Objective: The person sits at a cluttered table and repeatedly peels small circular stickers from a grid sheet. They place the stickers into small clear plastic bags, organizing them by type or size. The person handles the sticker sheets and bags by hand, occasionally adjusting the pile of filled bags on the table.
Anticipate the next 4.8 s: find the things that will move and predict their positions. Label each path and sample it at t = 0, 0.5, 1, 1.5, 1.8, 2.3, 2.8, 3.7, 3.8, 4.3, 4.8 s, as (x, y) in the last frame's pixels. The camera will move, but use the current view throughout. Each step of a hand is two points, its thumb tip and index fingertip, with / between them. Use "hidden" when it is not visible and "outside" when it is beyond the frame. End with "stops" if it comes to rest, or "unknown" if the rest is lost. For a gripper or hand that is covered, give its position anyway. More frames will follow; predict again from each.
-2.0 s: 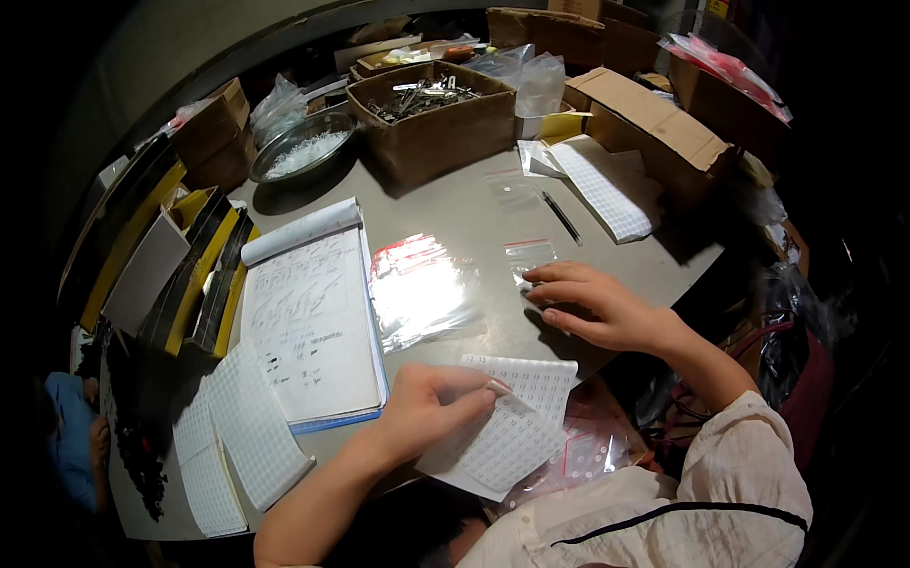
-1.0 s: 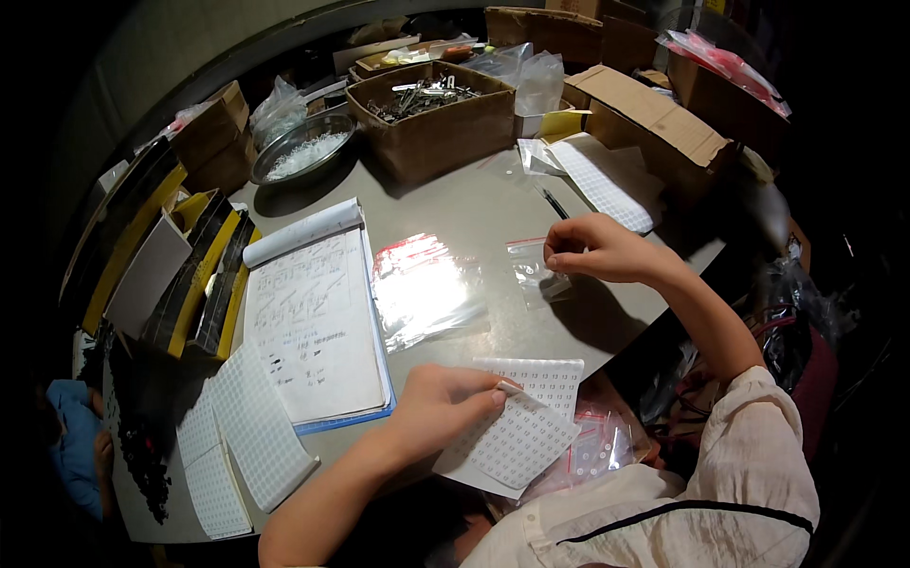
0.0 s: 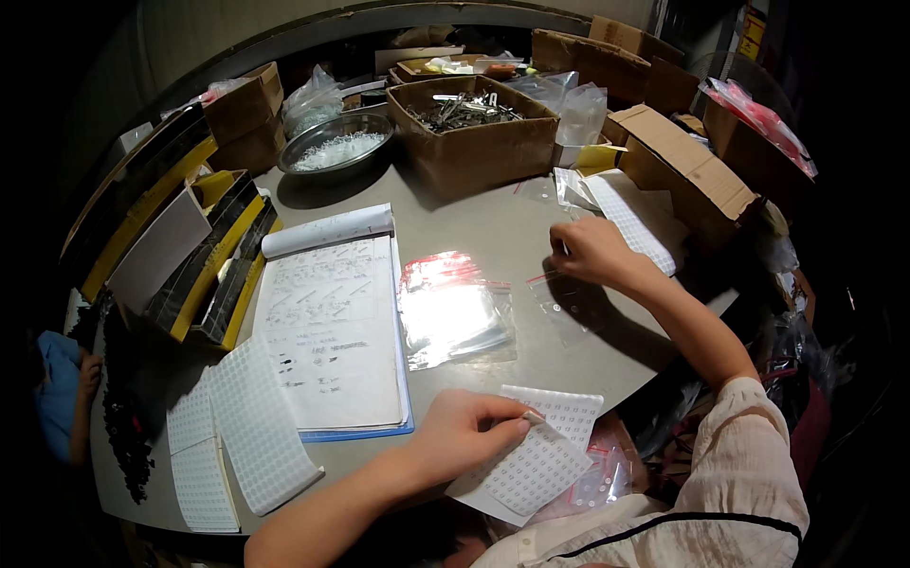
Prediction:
sticker sheet printed with 12s: (535, 469) (536, 464) (538, 466) (539, 463) (491, 409) (509, 394) (519, 380) (520, 367) (514, 374) (507, 376) (500, 390)
sticker sheet printed with 13s: (562, 415) (565, 410) (562, 409) (569, 408) (517, 320) (521, 321) (520, 429) (529, 430) (523, 440) (506, 442) (497, 449)
small clear zip bag with red seal: (564, 302) (564, 302) (562, 307) (562, 303) (578, 354) hidden hidden hidden hidden hidden hidden
left hand: (522, 430)/(529, 420) (525, 426)/(535, 414) (522, 423)/(529, 412) (518, 418)/(530, 408) (431, 333)/(452, 328) (465, 351)/(471, 339) (482, 360)/(486, 353) (477, 352)/(481, 362) (479, 348)/(485, 349) (483, 355)/(485, 353) (477, 364)/(472, 359)
right hand: (561, 255)/(566, 251) (567, 205)/(568, 202) (585, 300)/(575, 284) (592, 295)/(584, 257) (596, 353)/(578, 330) (598, 411)/(591, 365) (543, 353)/(540, 314) (549, 327)/(541, 327) (545, 338)/(538, 342) (536, 346)/(532, 343) (542, 351)/(534, 338)

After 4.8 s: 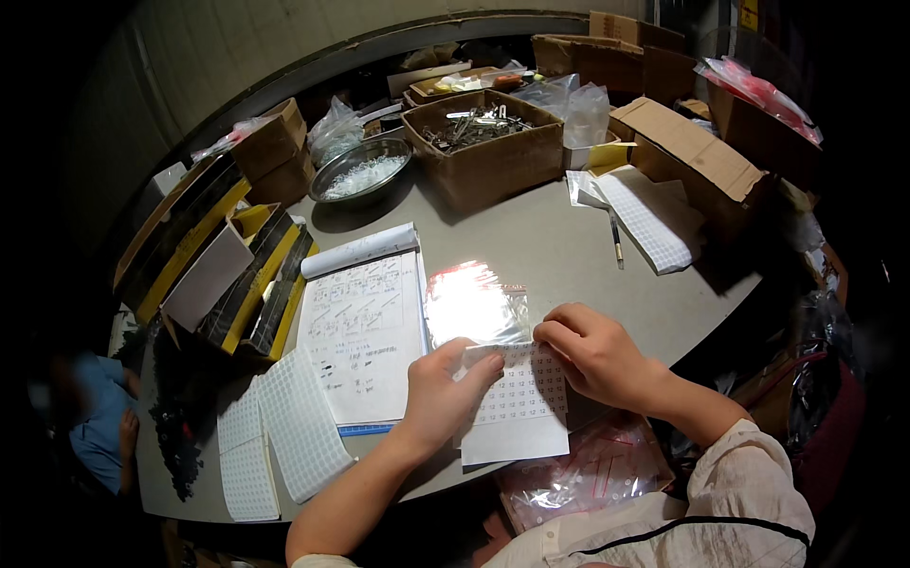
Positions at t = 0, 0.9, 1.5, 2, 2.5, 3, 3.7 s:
sticker sheet printed with 12s: (518, 386) (554, 435) (553, 429) (552, 427) (548, 415) (537, 405) (535, 404)
sticker sheet printed with 13s: (516, 442) (520, 485) (518, 481) (518, 481) (531, 466) (529, 459) (522, 461)
bunch of clear zip bags with red seals: hidden hidden (494, 307) (520, 301) (529, 297) (515, 269) (515, 269)
left hand: (495, 362)/(492, 359) (543, 402)/(539, 401) (537, 401)/(532, 396) (537, 399)/(535, 390) (528, 389)/(528, 382) (518, 377)/(514, 379) (514, 373)/(516, 378)
right hand: (555, 348)/(546, 337) (517, 312)/(521, 303) (532, 301)/(527, 289) (545, 285)/(538, 273) (547, 283)/(533, 260) (573, 378)/(555, 359) (558, 335)/(546, 325)

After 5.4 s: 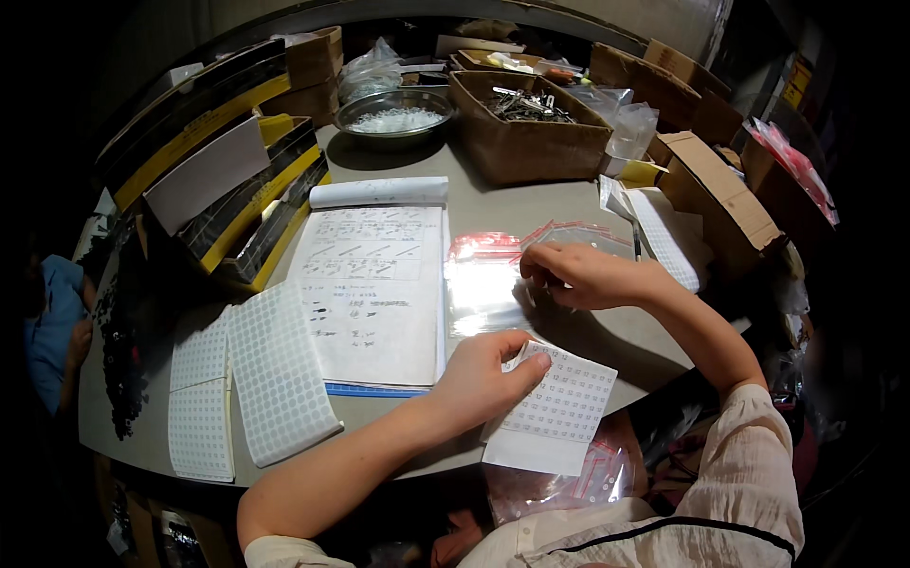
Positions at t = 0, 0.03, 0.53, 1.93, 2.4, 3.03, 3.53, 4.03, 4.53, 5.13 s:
sticker sheet printed with 13s: (533, 453) (534, 453) (532, 451) (539, 457) (541, 459) (548, 451) (530, 456) (532, 459) (576, 462) (555, 468)
bunch of clear zip bags with red seals: (576, 246) (576, 246) (576, 246) (576, 246) (584, 247) (583, 247) (623, 269) stops
left hand: (544, 361)/(543, 357) (545, 360)/(544, 357) (538, 347)/(526, 362) (538, 353)/(527, 371) (545, 360)/(536, 371) (540, 356)/(537, 352) (534, 354)/(528, 365) (539, 354)/(536, 364) (534, 359)/(538, 377) (540, 367)/(541, 381)
right hand: (553, 292)/(534, 273) (551, 292)/(533, 273) (568, 336)/(564, 323) (586, 292)/(583, 284) (584, 286)/(596, 273) (573, 284)/(590, 261) (595, 296)/(592, 283) (563, 354)/(559, 333) (559, 362)/(559, 352) (575, 273)/(582, 262)

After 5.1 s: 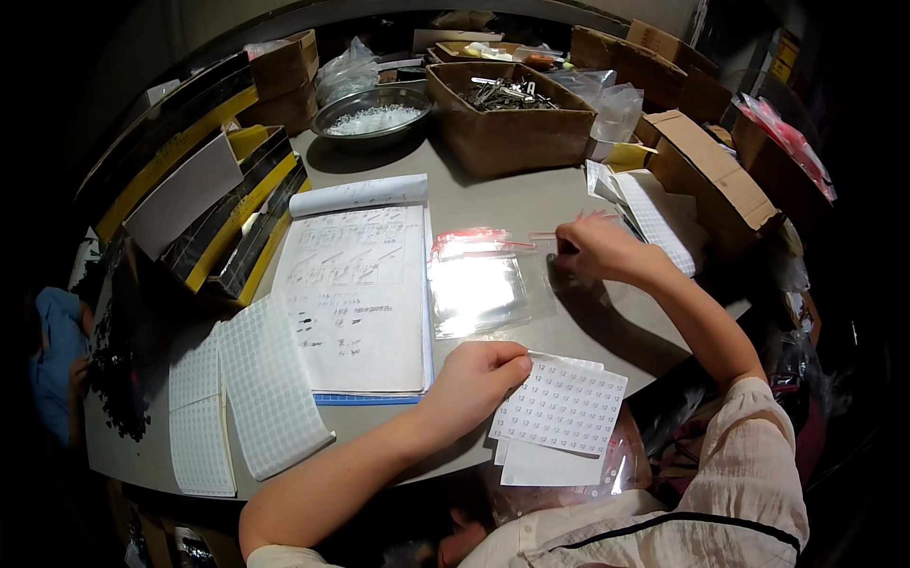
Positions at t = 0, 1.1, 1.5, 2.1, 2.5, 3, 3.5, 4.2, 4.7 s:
sticker sheet printed with 12s: (560, 408) (540, 384) (542, 405) (551, 404) (549, 408) (545, 405) (555, 408) (529, 414) (540, 413)
sticker sheet printed with 13s: (550, 467) (543, 330) (546, 345) (556, 339) (554, 343) (546, 335) (553, 350) (562, 373) (563, 365)
left hand: (528, 365)/(531, 379) (518, 342)/(521, 344) (517, 373)/(523, 362) (526, 375)/(532, 363) (526, 369)/(531, 357) (512, 366)/(517, 352) (521, 380)/(531, 365) (512, 381)/(530, 366) (521, 375)/(533, 358)
right hand: (562, 264)/(569, 252) (580, 372)/(586, 345) (579, 351)/(577, 310) (585, 355)/(576, 311) (586, 353)/(572, 323) (574, 353)/(568, 307) (576, 367)/(566, 340) (556, 374)/(557, 350) (563, 381)/(546, 352)

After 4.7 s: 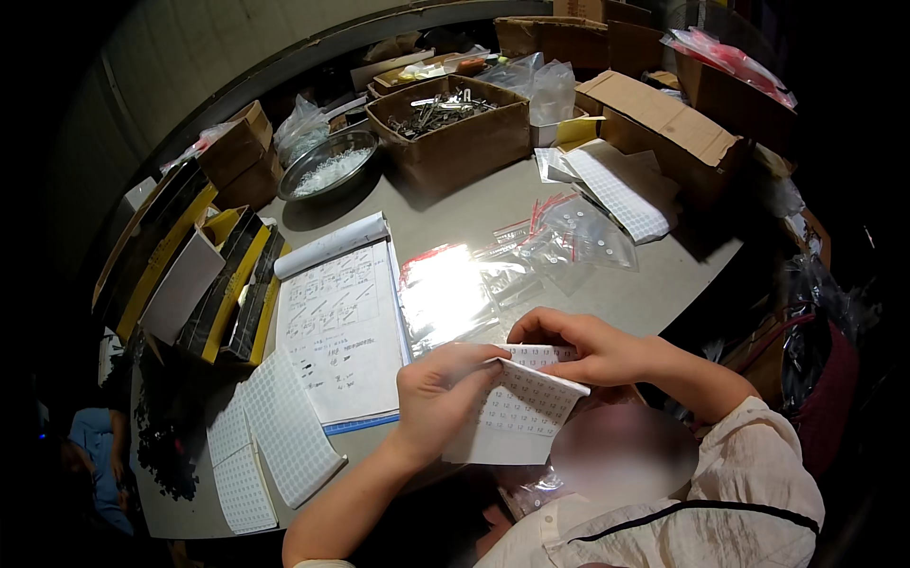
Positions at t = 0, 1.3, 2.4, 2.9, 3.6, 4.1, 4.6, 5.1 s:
sticker sheet printed with 12s: (520, 406) (531, 416) (530, 418) (533, 430) (537, 454) (532, 438) (531, 434) (523, 422)
sticker sheet printed with 13s: (535, 356) (513, 360) (536, 358) (548, 373) (564, 402) (556, 388) (548, 381) (530, 365)
small clear zip bag with red seal: hidden hidden (541, 276) (556, 293) (574, 321) (586, 330) hidden hidden
left hand: (495, 374)/(503, 356) (492, 388)/(510, 369) (505, 384)/(509, 371) (516, 395)/(521, 380) (516, 415)/(526, 402) (514, 406)/(522, 395) (510, 401)/(518, 390) (503, 381)/(509, 372)
right hand: (539, 371)/(518, 347) (544, 355)/(541, 339) (553, 307)/(545, 297) (589, 298)/(587, 282) (609, 374)/(618, 350) (594, 316)/(586, 305) (586, 371)/(583, 353) (572, 373)/(562, 358)

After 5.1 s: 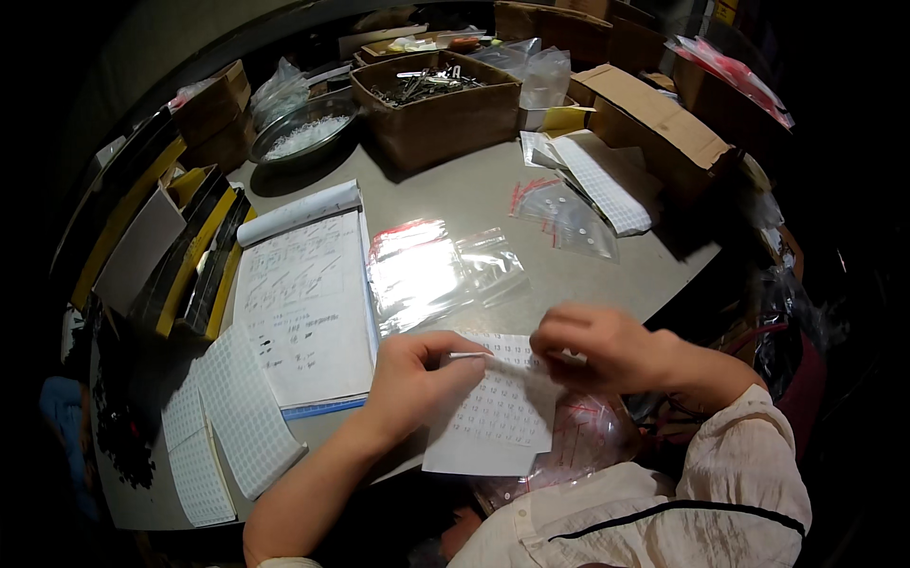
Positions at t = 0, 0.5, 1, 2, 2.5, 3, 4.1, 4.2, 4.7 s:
sticker sheet printed with 12s: (498, 412) (504, 410) (507, 435) (509, 430) (518, 460) (500, 498) (509, 442) stops
sticker sheet printed with 13s: (508, 351) (521, 352) (537, 385) (538, 382) (560, 425) (553, 466) (501, 381) (498, 378) (541, 387)
small clear zip bag with red seal: (492, 263) (495, 269) (513, 335) (513, 335) (513, 335) (513, 348) hidden hidden hidden
small clear zip bag with red seal: hidden hidden (586, 261) (563, 316) (559, 332) (566, 330) hidden hidden hidden
left hand: (478, 367)/(484, 358) (483, 369)/(488, 360) (493, 396)/(498, 385) (495, 397)/(500, 385) (503, 429)/(515, 417) (491, 456)/(509, 444) (498, 411)/(505, 399) (494, 407)/(500, 393) (498, 399)/(506, 388)
right hand: (552, 363)/(543, 346) (512, 278)/(536, 259) (601, 324)/(602, 302) (591, 320)/(573, 276) (572, 381)/(560, 281) (578, 446)/(539, 358) (539, 391)/(534, 374) (535, 392)/(537, 383) (561, 272)/(562, 258)

